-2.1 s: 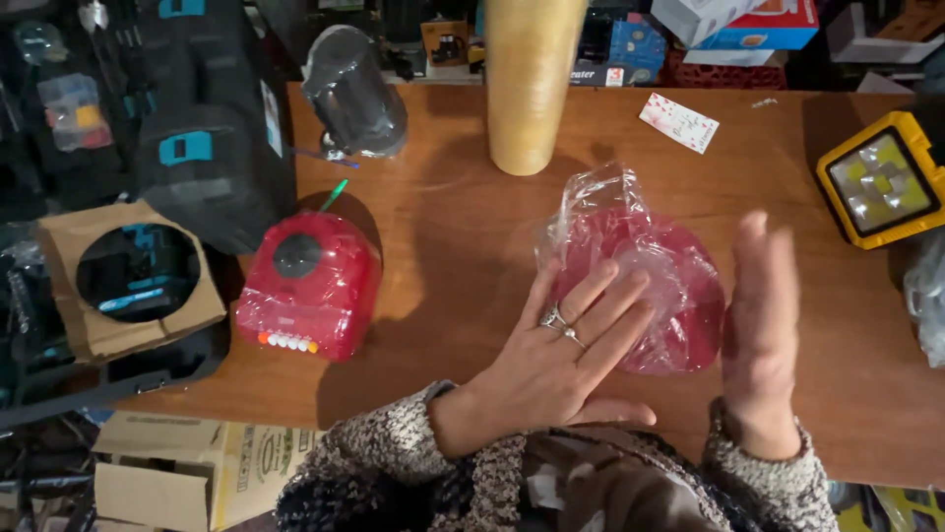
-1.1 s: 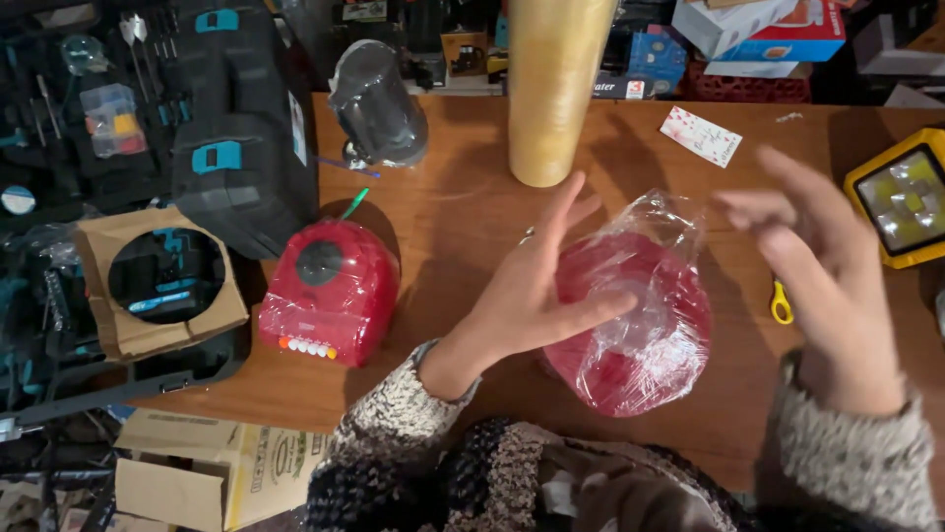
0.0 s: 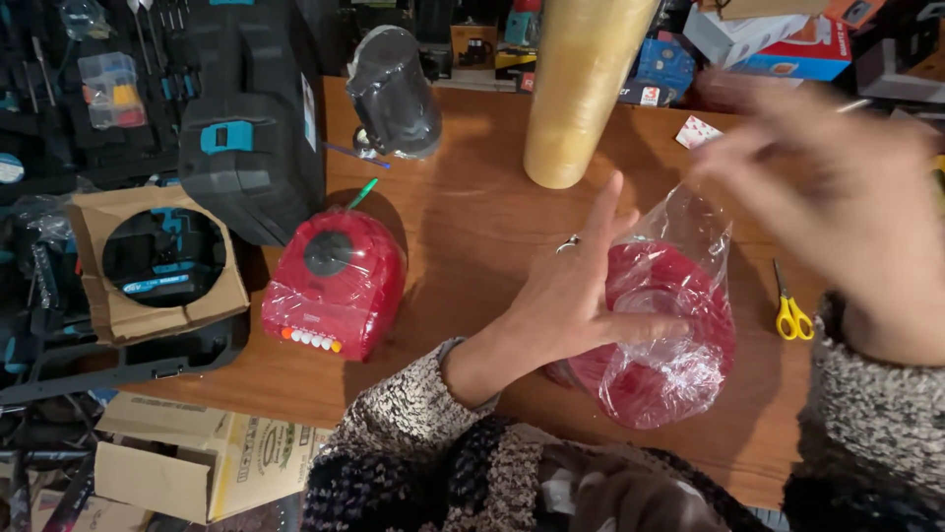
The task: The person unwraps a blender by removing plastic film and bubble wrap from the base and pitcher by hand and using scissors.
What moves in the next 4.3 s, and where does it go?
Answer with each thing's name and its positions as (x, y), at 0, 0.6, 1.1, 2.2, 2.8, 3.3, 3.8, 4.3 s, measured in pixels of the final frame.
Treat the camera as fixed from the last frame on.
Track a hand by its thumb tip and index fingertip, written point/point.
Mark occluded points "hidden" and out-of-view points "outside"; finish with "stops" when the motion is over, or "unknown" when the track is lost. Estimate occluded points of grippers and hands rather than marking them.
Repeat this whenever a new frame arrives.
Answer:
plastic-wrapped blender pitcher with red lid: (650, 334) (648, 329) (637, 340) (636, 350) (633, 359) (640, 371) (642, 349) (637, 346)
left hand: (671, 337)/(602, 176) (647, 310)/(598, 175) (634, 264)/(648, 213) (633, 293)/(651, 279) (620, 327)/(645, 304) (618, 401)/(650, 340) (590, 427)/(588, 257) (659, 419)/(625, 275)
right hand: (712, 188)/(720, 99) (780, 178)/(837, 60) (701, 284)/(678, 235) (719, 303)/(696, 288) (690, 344)/(676, 322) (697, 391)/(669, 363) (754, 406)/(711, 273) (629, 400)/(664, 286)

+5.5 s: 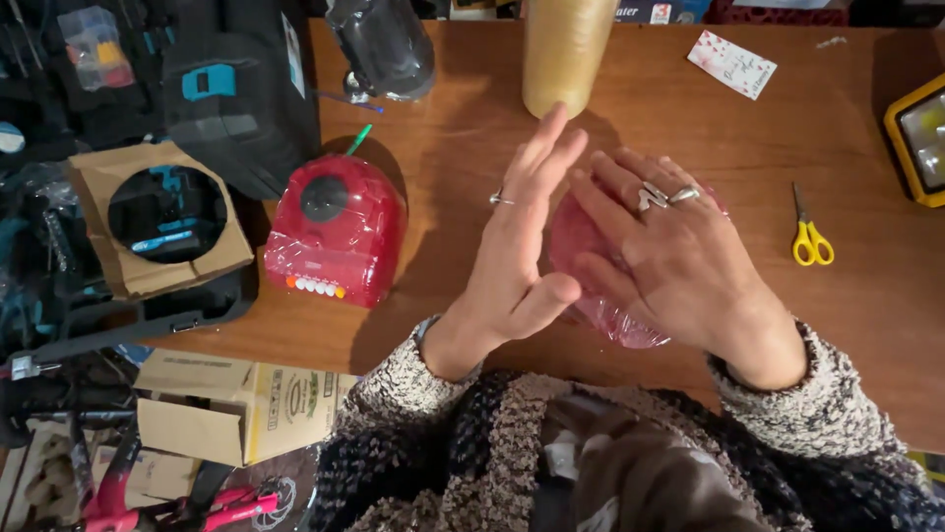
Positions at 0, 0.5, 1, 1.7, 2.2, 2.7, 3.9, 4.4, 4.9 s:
plastic-wrapped blender pitcher with red lid: (620, 266) (618, 234) (632, 209) (653, 198) (712, 165) (758, 141) (766, 149) (787, 155) (810, 177)
red blender base with buttons: (337, 231) (337, 231) (337, 231) (337, 231) (337, 231) (362, 213) (589, 247) (604, 250) (604, 266)
left hand: (568, 281)/(568, 131) (593, 258)/(583, 132) (556, 214)/(567, 164) (571, 262)/(569, 212) (594, 238)/(554, 178) (383, 214)/(288, 179) (614, 291)/(527, 203) (574, 260)/(521, 180) (705, 284)/(703, 165)
right hand: (578, 259)/(580, 172) (642, 239)/(650, 133) (765, 234)/(702, 161) (605, 296)/(623, 243) (618, 258)/(652, 227) (650, 232)/(737, 188) (659, 236)/(756, 196) (672, 243)/(777, 198) (683, 254)/(714, 232)

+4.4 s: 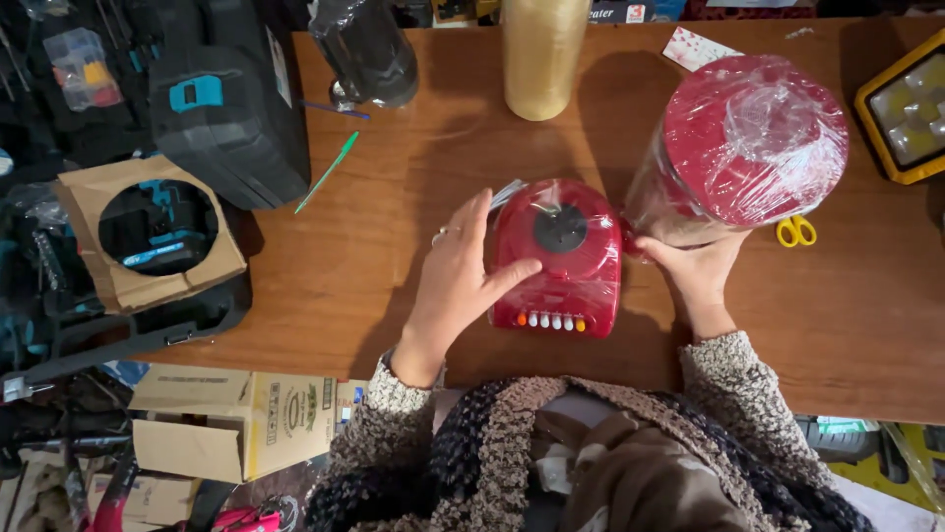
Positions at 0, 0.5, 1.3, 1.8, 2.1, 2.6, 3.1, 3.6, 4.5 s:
plastic-wrapped blender pitcher with red lid: (741, 154) (762, 174) (624, 116) (626, 113) (618, 127) (621, 147) (626, 168) (594, 157) (591, 145)
red blender base with buttons: (557, 259) (547, 278) stops
left hand: (538, 268)/(483, 192) (660, 285)/(653, 169) (508, 248)/(493, 162) (550, 259)/(495, 141) (575, 253)/(466, 82) (584, 265)/(484, 89) (574, 275)/(494, 98) (562, 273)/(476, 118) (570, 278)/(513, 146)
right hand: (639, 244)/(736, 195) (650, 254)/(677, 232) (554, 263)/(584, 179) (554, 253)/(578, 185) (567, 267)/(583, 238) (580, 273)/(606, 200) (573, 283)/(598, 227) (563, 288)/(589, 218) (566, 279)/(592, 186)

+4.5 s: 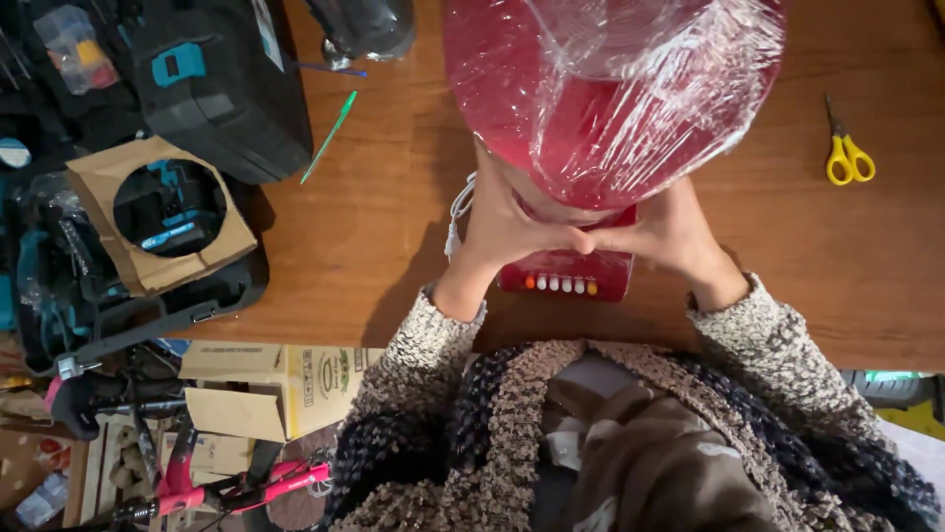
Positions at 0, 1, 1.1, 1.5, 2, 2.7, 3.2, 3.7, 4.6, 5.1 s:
plastic-wrapped blender pitcher with red lid: (608, 92) (600, 74) (603, 62) (606, 105) (612, 150) (610, 130) (607, 77) (693, 79) (676, 36) (670, 64)
red blender base with buttons: (569, 259) (566, 245) (570, 245) (555, 275) (555, 275) (555, 275) (555, 275) (566, 235) (571, 241) (591, 260)
left hand: (587, 249)/(517, 102) (580, 238)/(572, 205) (583, 241)/(558, 169) (447, 243)/(420, 10) (516, 208)/(512, 87) (514, 165)/(479, 82) (506, 224)/(438, 96) (563, 259)/(529, 127) (556, 261)/(487, 102) (610, 248)/(521, 91)
right hand: (585, 246)/(612, 139) (594, 258)/(640, 137) (613, 260)/(664, 112) (796, 280)/outside (786, 258)/(791, 4) (697, 202)/(667, 89) (518, 230)/(596, 131) (582, 215)/(595, 161) (665, 254)/(724, 104) (691, 208)/outside

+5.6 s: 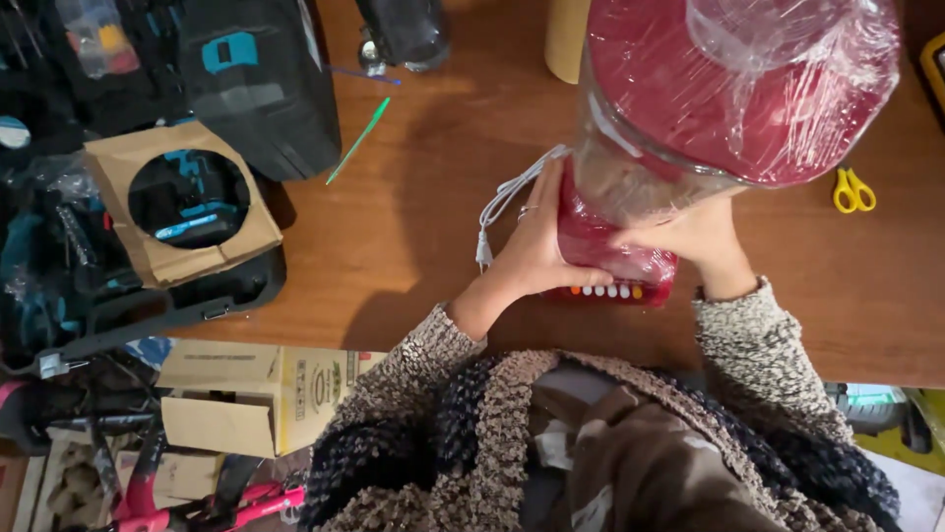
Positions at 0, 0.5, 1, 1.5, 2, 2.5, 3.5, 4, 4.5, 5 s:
plastic-wrapped blender pitcher with red lid: (716, 103) (701, 107) (701, 49) (755, 53) (795, 71) (796, 123) (738, 147) (718, 174) (712, 178) (708, 180)
red blender base with buttons: (614, 248) (605, 235) (638, 279) (638, 279) (638, 279) (638, 279) (638, 279) (621, 268) (620, 259) (620, 255)
left hand: (608, 282)/(558, 156) (604, 270)/(558, 150) (606, 227)/(528, 62) (695, 195)/outside (737, 215)/outside (842, 181)/outside (708, 265)/(613, 33) (632, 265)/(601, 155) (598, 236)/(586, 159) (611, 265)/(591, 149)
right hand: (617, 243)/(644, 148) (592, 214)/(659, 131) (708, 215)/(818, 44) (682, 160)/(720, 37) (706, 210)/(735, 166) outside (692, 245)/(736, 149) (628, 266)/(662, 195) (677, 254)/(678, 218) (637, 272)/(646, 214)

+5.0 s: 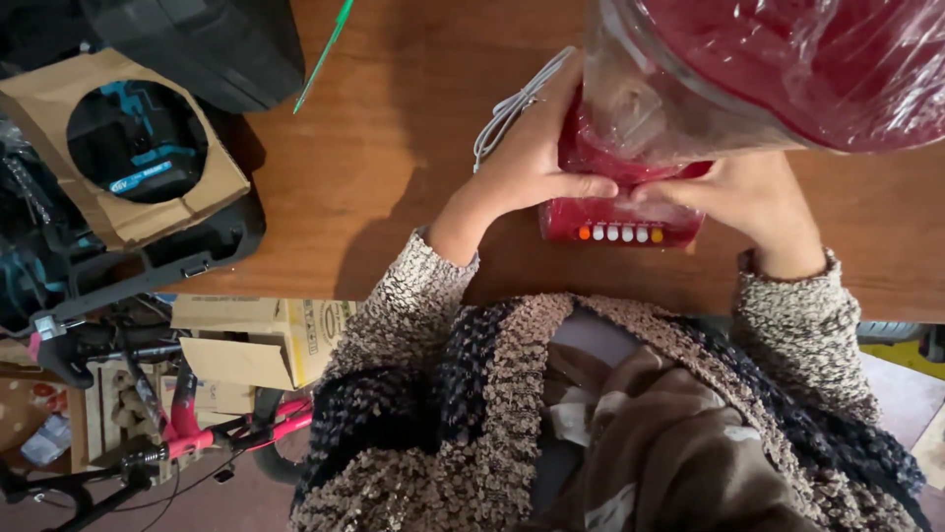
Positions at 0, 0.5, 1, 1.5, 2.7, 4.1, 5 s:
plastic-wrapped blender pitcher with red lid: (738, 77) (746, 76) (737, 97) (741, 82) (549, 43) outside outside
red blender base with buttons: (623, 185) (628, 191) (619, 217) (624, 198) (525, 162) (499, 166) (550, 159)
left hand: (613, 195)/(586, 48) (570, 158)/(572, 67) (641, 209)/(587, 60) (622, 203)/(555, 73) (439, 66)/(408, 20) (428, 56)/(454, 19) (501, 109)/(492, 34)
right hand: (644, 202)/(657, 128) (740, 140)/(743, 113) (643, 192)/(652, 146) (665, 199)/(656, 133) (609, 242)/(630, 164) (490, 223)/(559, 219) (591, 245)/(677, 177)

